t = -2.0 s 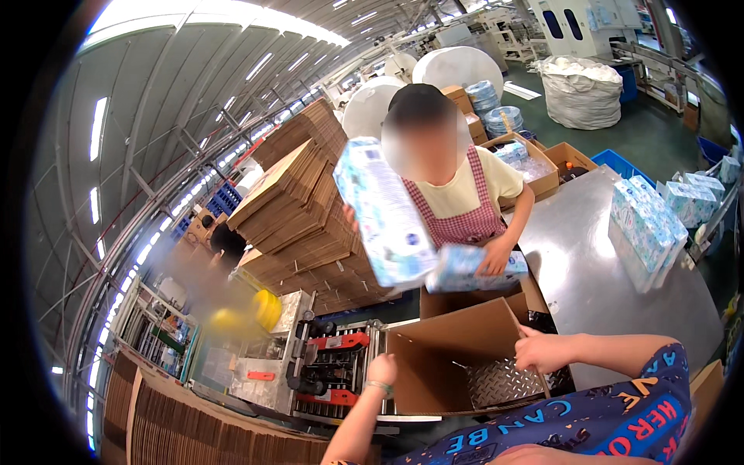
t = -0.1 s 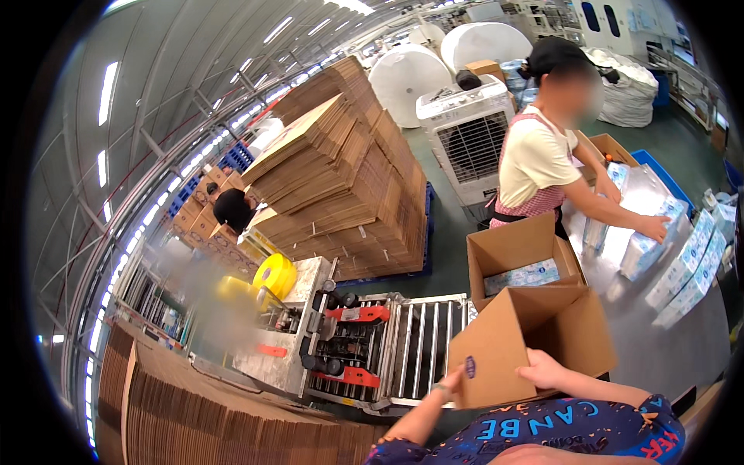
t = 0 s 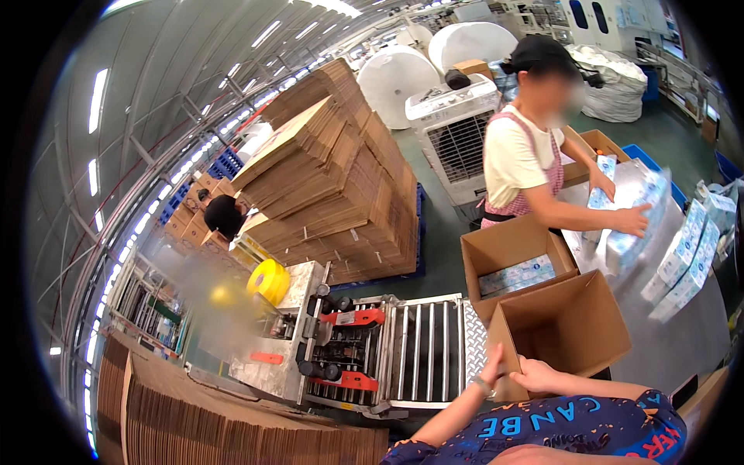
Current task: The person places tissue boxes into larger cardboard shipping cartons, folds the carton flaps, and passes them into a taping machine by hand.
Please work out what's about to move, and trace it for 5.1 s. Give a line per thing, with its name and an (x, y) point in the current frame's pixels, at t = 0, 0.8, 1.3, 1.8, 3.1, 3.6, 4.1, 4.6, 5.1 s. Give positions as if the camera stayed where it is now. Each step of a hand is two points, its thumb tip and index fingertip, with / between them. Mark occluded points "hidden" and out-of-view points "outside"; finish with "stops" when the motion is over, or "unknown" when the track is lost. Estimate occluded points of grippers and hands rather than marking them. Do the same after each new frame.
brown cardboard shipping carton: (552, 337) (534, 343) (559, 334) stops
blue floral tissue pack: (677, 250) (677, 250) (644, 270) (636, 274) (557, 379) (563, 368) stops
blue floral tissue pack: (692, 271) (692, 271) (692, 271) (681, 291) (549, 364) (558, 347) stops
blue floral tissue pack: hidden (732, 174) (732, 174) (732, 174) (732, 174) (732, 174) (720, 225) (703, 259) (663, 210)
left hand: (502, 344)/(500, 345) (465, 358)/(448, 344) (630, 303)/(632, 285) (635, 272)/(621, 262) (537, 395)/(531, 385) (569, 343)/(568, 336) (617, 323)/(620, 316) (640, 327)/(651, 300) (576, 327)/(567, 295)
right hand: (516, 374)/(517, 360) (647, 258)/(655, 255) (650, 278)/(663, 269) (670, 303)/(678, 298) (554, 376)/(548, 361) (669, 234)/(678, 224) (665, 276)/(672, 275) (705, 326)/(710, 318) (642, 463)/outside

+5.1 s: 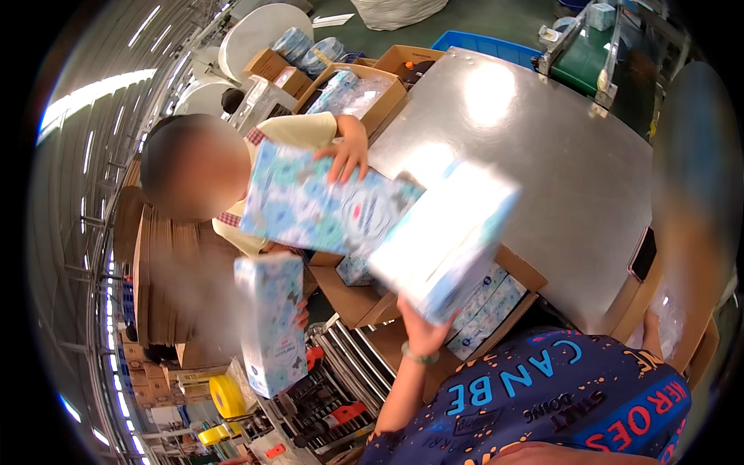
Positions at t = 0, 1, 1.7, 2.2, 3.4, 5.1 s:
blue floral tissue pack: (445, 238) (457, 282) (449, 281) (454, 281) hidden hidden
small clear plastic hook: hidden (668, 310) (577, 236) hidden hidden hidden
blue floral tissue pack: (600, 16) (600, 16) (600, 16) (600, 16) (525, 161) (482, 328)
blue floral tissue pack: hidden (620, 22) (620, 22) (620, 22) (600, 51) (459, 303)
left hand: (461, 303)/(428, 280) (468, 303)/(454, 269) (450, 317)/(432, 302) (450, 315)/(441, 312) (494, 199)/(487, 167) (441, 315)/(426, 306)
right hand: (648, 314)/(654, 317) (655, 319)/(654, 321) (594, 239)/(589, 241) (495, 256)/(483, 248) (549, 112)/(557, 95) (453, 310)/(450, 304)

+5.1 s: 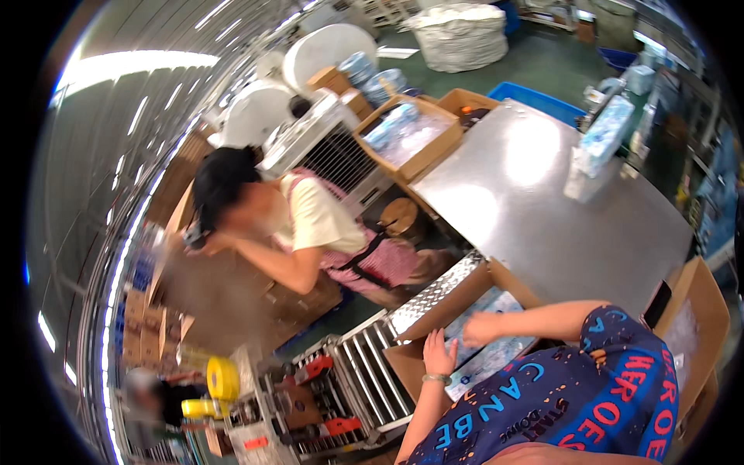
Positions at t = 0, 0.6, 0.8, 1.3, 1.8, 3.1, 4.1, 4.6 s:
brown cardboard shipping carton: (471, 337) (471, 337) (471, 337) (471, 337) (471, 337) (409, 382) (360, 402) (352, 401)
blue floral tissue pack: (479, 325) (476, 336) (473, 343) (479, 338) (479, 334) (479, 334) hidden hidden
blue floral tissue pack: (604, 134) (585, 178) (581, 228) (500, 221) (452, 322) (419, 346) hidden hidden
left hand: (458, 344)/(444, 334) (481, 356)/(458, 336) (484, 357)/(461, 337) (484, 356)/(464, 329) (472, 357)/(451, 340) (392, 405)/(386, 400) (357, 375)/(328, 364) (387, 393)/(367, 385)
right hand: (470, 340)/(468, 334) (573, 206)/(577, 189) (588, 242)/(593, 221) (557, 232)/(550, 199) (483, 323)/(458, 316) (472, 336)/(471, 327) (414, 395)/(404, 374) (411, 361)/(423, 345)

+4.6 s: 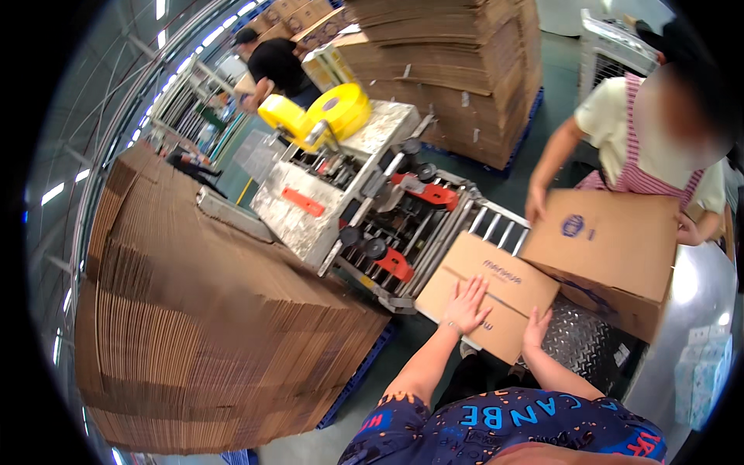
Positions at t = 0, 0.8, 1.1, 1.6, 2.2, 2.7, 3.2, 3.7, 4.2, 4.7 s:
brown cardboard shipping carton: (488, 296) (409, 215) (381, 216) (381, 216) hidden hidden hidden hidden hidden hidden
brown cardboard shipping carton: hidden hidden hidden (92, 297) (73, 286) hidden (572, 370) (560, 353) (602, 379) (593, 372)
left hand: (490, 308)/(486, 280) (422, 227)/(423, 211) (392, 275)/(391, 260) (115, 251)/(100, 228) (95, 174)/(86, 194) unknown
right hand: (534, 308)/(550, 306) (480, 227)/(496, 223) (486, 252)/(483, 261) (498, 307)/(497, 309) (517, 332)/(517, 336) (545, 380)/(580, 324) (607, 388)/(619, 384) (585, 412)/(583, 414) (607, 427)/(607, 427) (616, 377)/(624, 361)

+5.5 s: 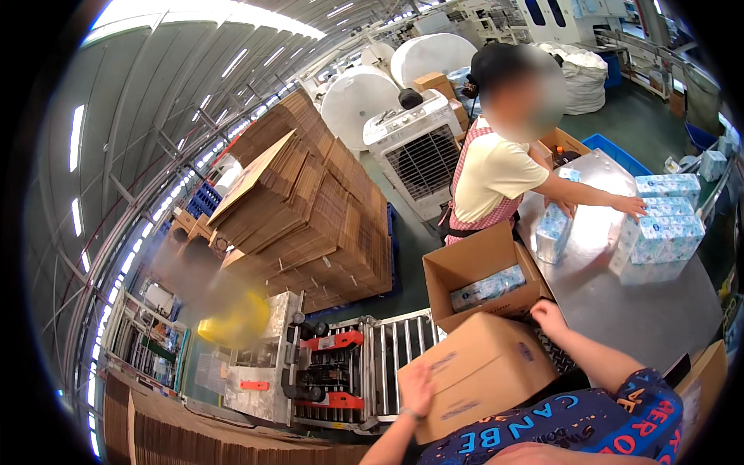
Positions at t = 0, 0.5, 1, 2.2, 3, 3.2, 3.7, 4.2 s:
brown cardboard shipping carton: (479, 374) (485, 362) (519, 358) stops
blue floral tissue pack: (666, 238) (666, 238) (666, 238) (619, 258) (529, 343) (523, 377) hidden hidden
blue floral tissue pack: hidden hidden hidden (629, 205) (629, 277) (524, 281) (518, 377) (524, 365)
left hand: (433, 382)/(427, 363) (421, 381)/(433, 385) (458, 375)/(454, 369) (588, 289)/(603, 251) (490, 382)/(490, 354) (505, 398)/(511, 371) (506, 409)/(497, 398) (533, 366)/(531, 353)
right hand: (531, 314)/(532, 312) (459, 387)/(453, 369) (572, 332)/(568, 310) (630, 229)/(644, 204) (621, 290)/(628, 247) (567, 309)/(576, 255) (517, 384)/(501, 371) (639, 259)/(648, 238)

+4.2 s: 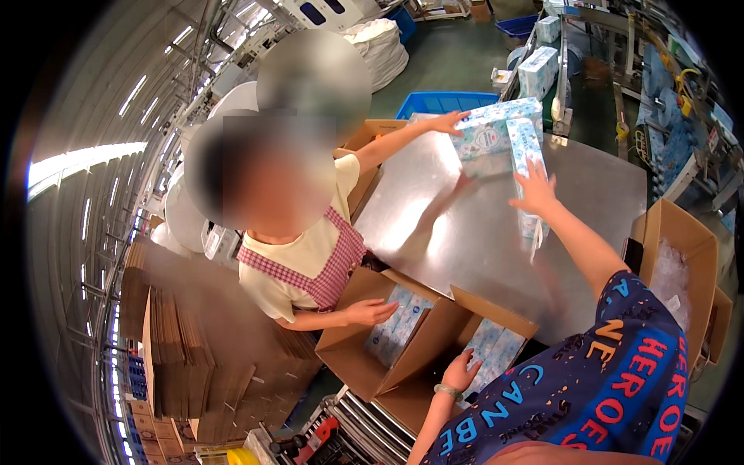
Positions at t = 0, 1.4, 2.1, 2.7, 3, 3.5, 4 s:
blue floral tissue pack: (529, 172) (456, 356) (463, 339) stops
left hand: (481, 362)/(472, 349) (450, 426)/(434, 421) (492, 348)/(473, 333) (483, 361)/(476, 355) (482, 356)/(475, 348) (496, 355)/(492, 342) (449, 377)/(445, 362)
right hand: (519, 200)/(517, 173) (462, 358)/(441, 374) (659, 226)/(666, 218) (662, 295)/(666, 292) (668, 295)/(671, 291) (594, 258)/(595, 245) (475, 340)/(471, 325)

